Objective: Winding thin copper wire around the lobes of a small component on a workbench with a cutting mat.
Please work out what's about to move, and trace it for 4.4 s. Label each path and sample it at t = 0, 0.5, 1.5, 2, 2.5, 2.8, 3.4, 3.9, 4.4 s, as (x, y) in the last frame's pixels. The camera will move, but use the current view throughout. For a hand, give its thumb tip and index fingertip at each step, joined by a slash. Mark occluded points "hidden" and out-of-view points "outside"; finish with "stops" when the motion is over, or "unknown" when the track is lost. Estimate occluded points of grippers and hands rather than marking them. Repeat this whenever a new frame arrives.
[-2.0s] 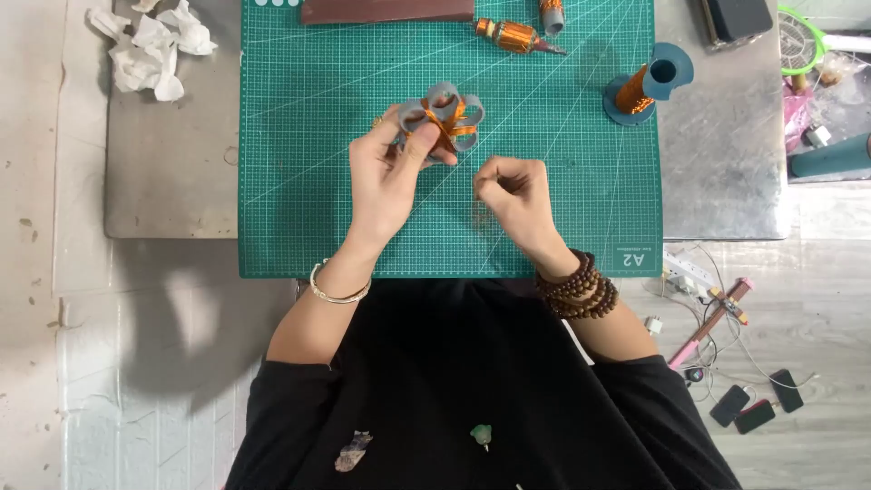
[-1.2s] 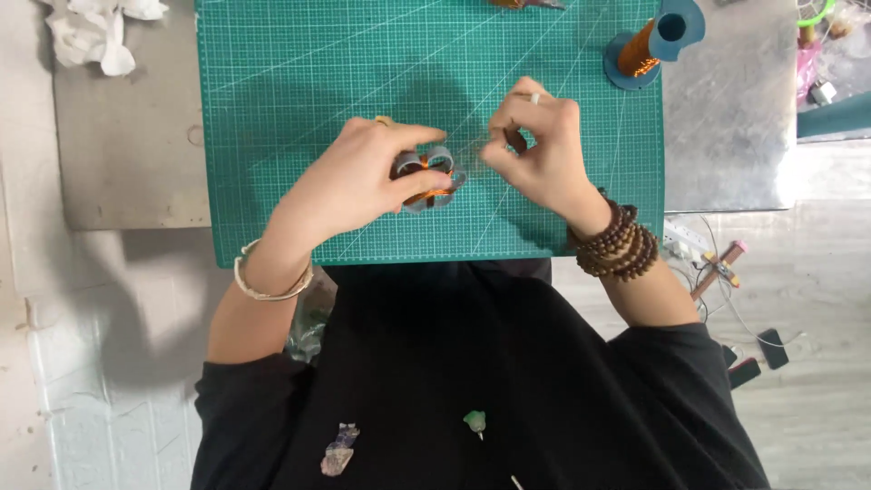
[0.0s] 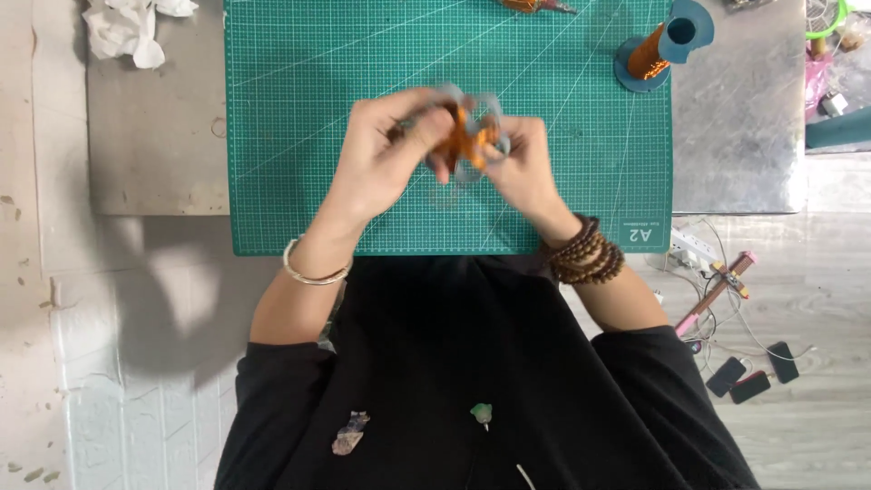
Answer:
gray six-ring component with copper windings: (464, 133) (436, 109) (450, 97) (433, 170) (448, 111) (440, 101) (451, 105) (453, 99) (448, 94)
thin copper wire strand: (452, 188) (486, 164) (443, 191) (483, 169) (488, 159) (482, 212) (487, 106) (468, 141) (478, 151)
left hand: (449, 120)/(468, 103) (451, 116)/(434, 87) (422, 98)/(442, 74) (456, 152)/(458, 162) (468, 124)/(451, 106) (437, 112)/(426, 88) (466, 113)/(446, 127) (465, 116)/(449, 128) (464, 112)/(444, 119)
right hand: (462, 145)/(468, 160) (489, 140)/(500, 162) (446, 180)/(453, 200) (494, 141)/(493, 160) (494, 169)/(505, 191) (476, 184)/(498, 205) (485, 165)/(480, 137) (462, 129)/(465, 113) (494, 136)/(506, 145)

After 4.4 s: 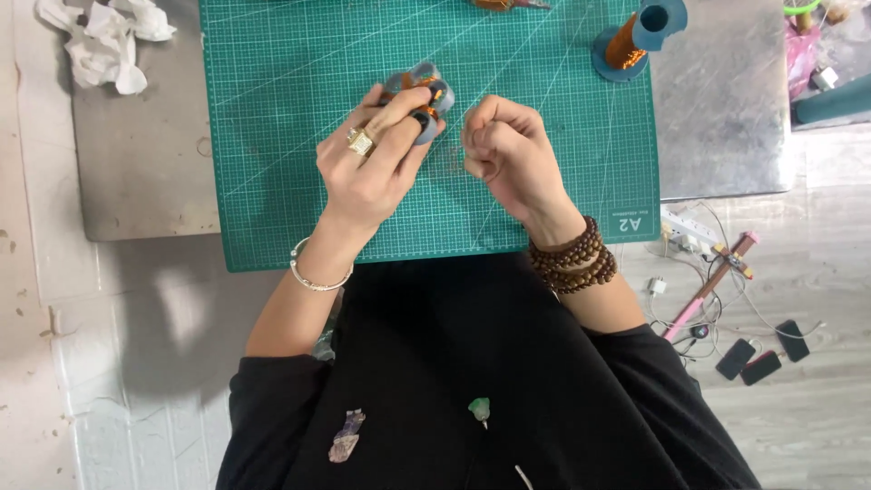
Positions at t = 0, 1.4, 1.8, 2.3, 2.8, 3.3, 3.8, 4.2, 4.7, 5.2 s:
gray six-ring component with copper windings: (419, 101) (333, 88) (281, 72) (237, 48) (370, 95) (393, 109) (414, 126) (422, 184) (422, 132) (402, 125)
thin copper wire strand: (456, 154) (458, 114) (466, 107) (538, 129) (427, 80) (420, 142) (450, 156) (459, 169) (453, 127) (443, 157)
left hand: (436, 117)/(418, 125) (347, 92)/(337, 107) (294, 75)/(288, 92) (233, 64)/(236, 82) (378, 107)/(371, 117) (392, 129)/(393, 129) (381, 121)/(398, 119) (440, 166)/(434, 152) (424, 136)/(429, 119) (410, 142)/(418, 155)
right hand: (471, 137)/(482, 146) (576, 140)/(580, 151) (617, 140)/(618, 144) (633, 151)/(625, 156) (542, 112)/(535, 75) (425, 136)/(421, 144) (439, 137)/(447, 153) (463, 161)/(471, 161) (467, 128)/(462, 128) (452, 174)/(438, 152)

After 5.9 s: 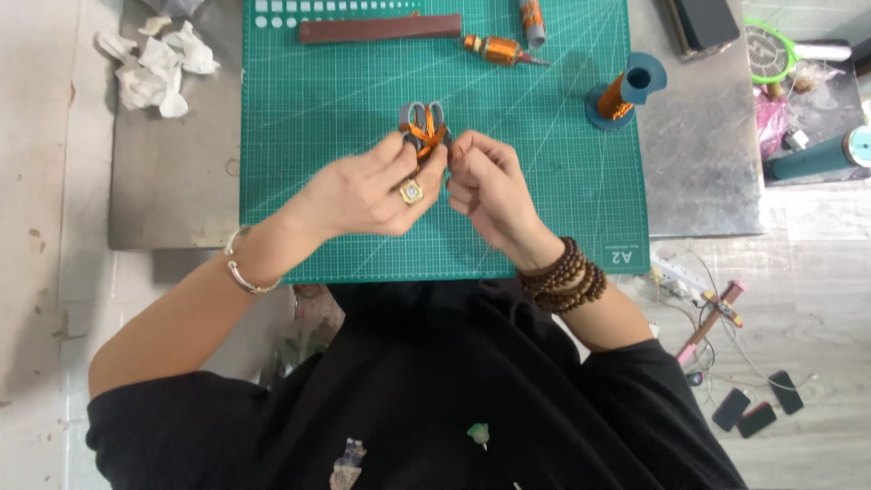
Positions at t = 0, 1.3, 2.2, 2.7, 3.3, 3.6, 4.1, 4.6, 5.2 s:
gray six-ring component with copper windings: (426, 135) (460, 137) (455, 117) (446, 125) (432, 203) (441, 153) (416, 163) (406, 155) (406, 155)
thin copper wire strand: (450, 152) (460, 179) (470, 141) (463, 170) (467, 192) (476, 168) (496, 164) (503, 165) (507, 164)
left hand: (432, 157)/(429, 167) (434, 126)/(436, 127) (465, 134)/(441, 125) (426, 131)/(409, 129) (450, 189)/(446, 197) (444, 152)/(433, 156) (416, 138)/(422, 135) (503, 173)/(499, 152) (498, 163)/(500, 162)
right hand: (454, 165)/(457, 169) (461, 161)/(455, 177) (468, 159)/(483, 166) (464, 167)/(476, 185) (481, 183)/(484, 186) (509, 175)/(512, 178) (513, 172)/(509, 155) (508, 169)/(511, 148) (522, 156)/(517, 149)

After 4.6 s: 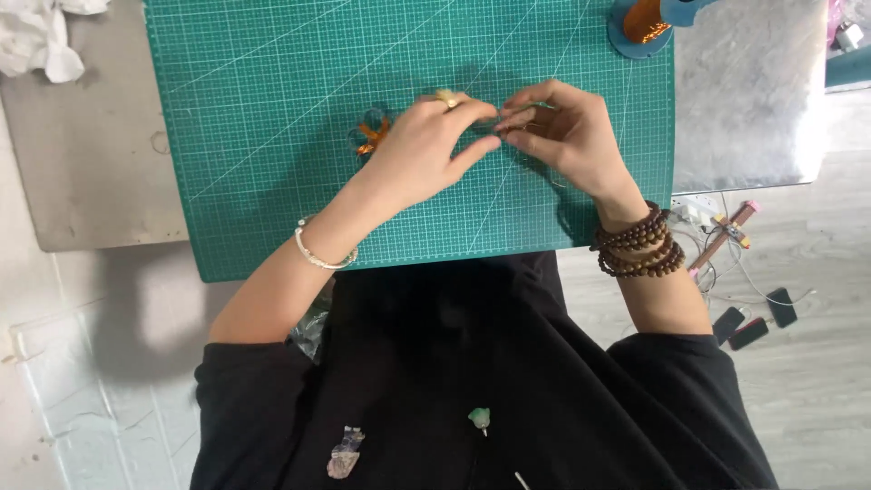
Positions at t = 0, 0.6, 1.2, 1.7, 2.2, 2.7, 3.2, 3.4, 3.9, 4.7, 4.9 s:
gray six-ring component with copper windings: (377, 139) (377, 139) (377, 139) (377, 139) (377, 139) (377, 139) (377, 139) (377, 139) (377, 139) (358, 157) (362, 161)
thin copper wire strand: (498, 132) (504, 129) (561, 90) (557, 119) (543, 91) (533, 125) (586, 138) (612, 151) (555, 114) (407, 160) (409, 174)
left hand: (499, 144)/(493, 113) (492, 128)/(494, 126) (484, 119)/(489, 119) (483, 119)/(486, 116) (481, 122)/(487, 120) (483, 126)/(489, 121) (484, 145)/(483, 151) (480, 149)/(480, 152) (362, 119)/(319, 80) (371, 159)/(360, 123) (370, 160)/(365, 123)
right hand: (506, 138)/(509, 109) (523, 116)/(517, 110) (615, 70)/(605, 68) (660, 52)/(654, 56) (492, 122)/(490, 116) (580, 124)/(581, 137) (679, 137)/(677, 147) (704, 156)/(708, 152) (723, 216)/(716, 235) (410, 162)/(405, 145) (404, 178)/(403, 176)

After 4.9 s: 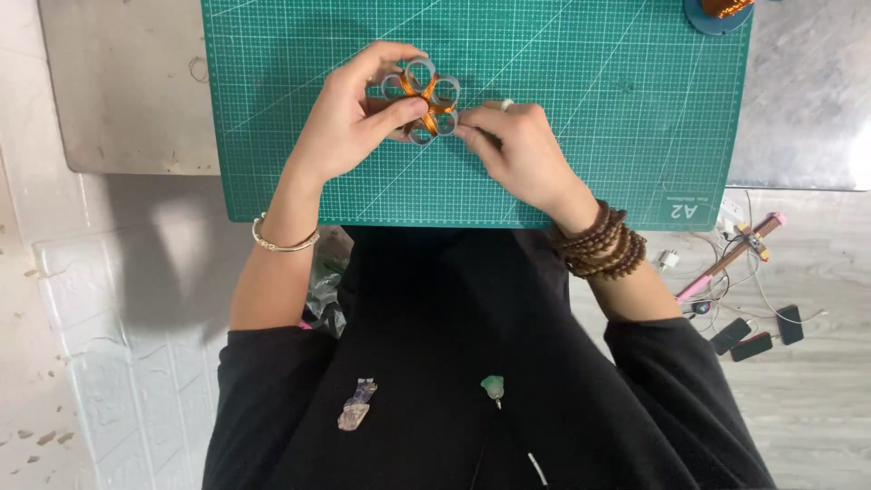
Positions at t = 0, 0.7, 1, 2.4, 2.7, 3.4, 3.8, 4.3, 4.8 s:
gray six-ring component with copper windings: (421, 101) (419, 95) (412, 83) (405, 198) (359, 194) (324, 180) (326, 181) (457, 211) (464, 217)
thin copper wire strand: (459, 127) (476, 97) (466, 94) (584, 79) (588, 81) (593, 84) (596, 85) (514, 176) (479, 194)
left hand: (424, 104)/(425, 63) (444, 113)/(440, 99) (440, 93)/(430, 79) (429, 164)/(407, 159) (396, 157)/(392, 181) (365, 150)/(337, 140) (370, 150)/(341, 143) (475, 198)/(466, 178) (463, 220)/(464, 185)
right hand: (453, 131)/(452, 129) (479, 99)/(484, 106) (473, 97)/(468, 88) (840, 16)/(831, 23) outside outside outside (545, 188)/(545, 135) (477, 183)/(480, 181)

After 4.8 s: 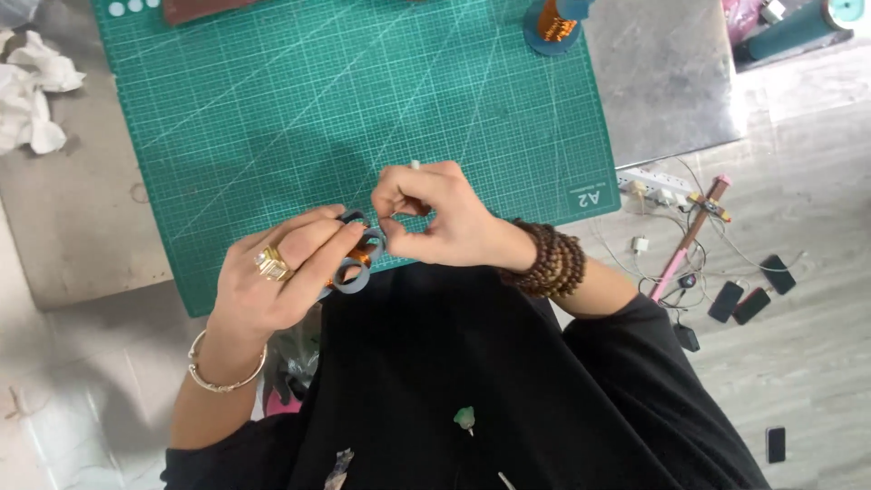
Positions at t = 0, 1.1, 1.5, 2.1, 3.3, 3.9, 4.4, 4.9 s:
gray six-ring component with copper windings: (354, 252) (244, 233) (179, 218) (153, 221) (93, 206) (140, 193) (298, 185) (234, 130)
thin copper wire strand: (382, 231) (463, 126) (474, 114) (504, 96) (480, 95) (490, 111) (332, 197) (378, 204)
left hand: (361, 255)/(356, 227) (273, 203)/(233, 202) (209, 195)/(174, 189) (183, 198)/(147, 192) (122, 185)/(91, 187) (169, 174)/(136, 165) (322, 173)/(300, 163) (252, 142)/(209, 100)
right hand: (380, 223)/(378, 220) (605, 91)/(607, 97) (676, 85)/(682, 91) (718, 59)/(722, 67) (786, 48)/(788, 57) (745, 64)/(747, 60) (359, 211)/(339, 192) (382, 206)/(380, 206)

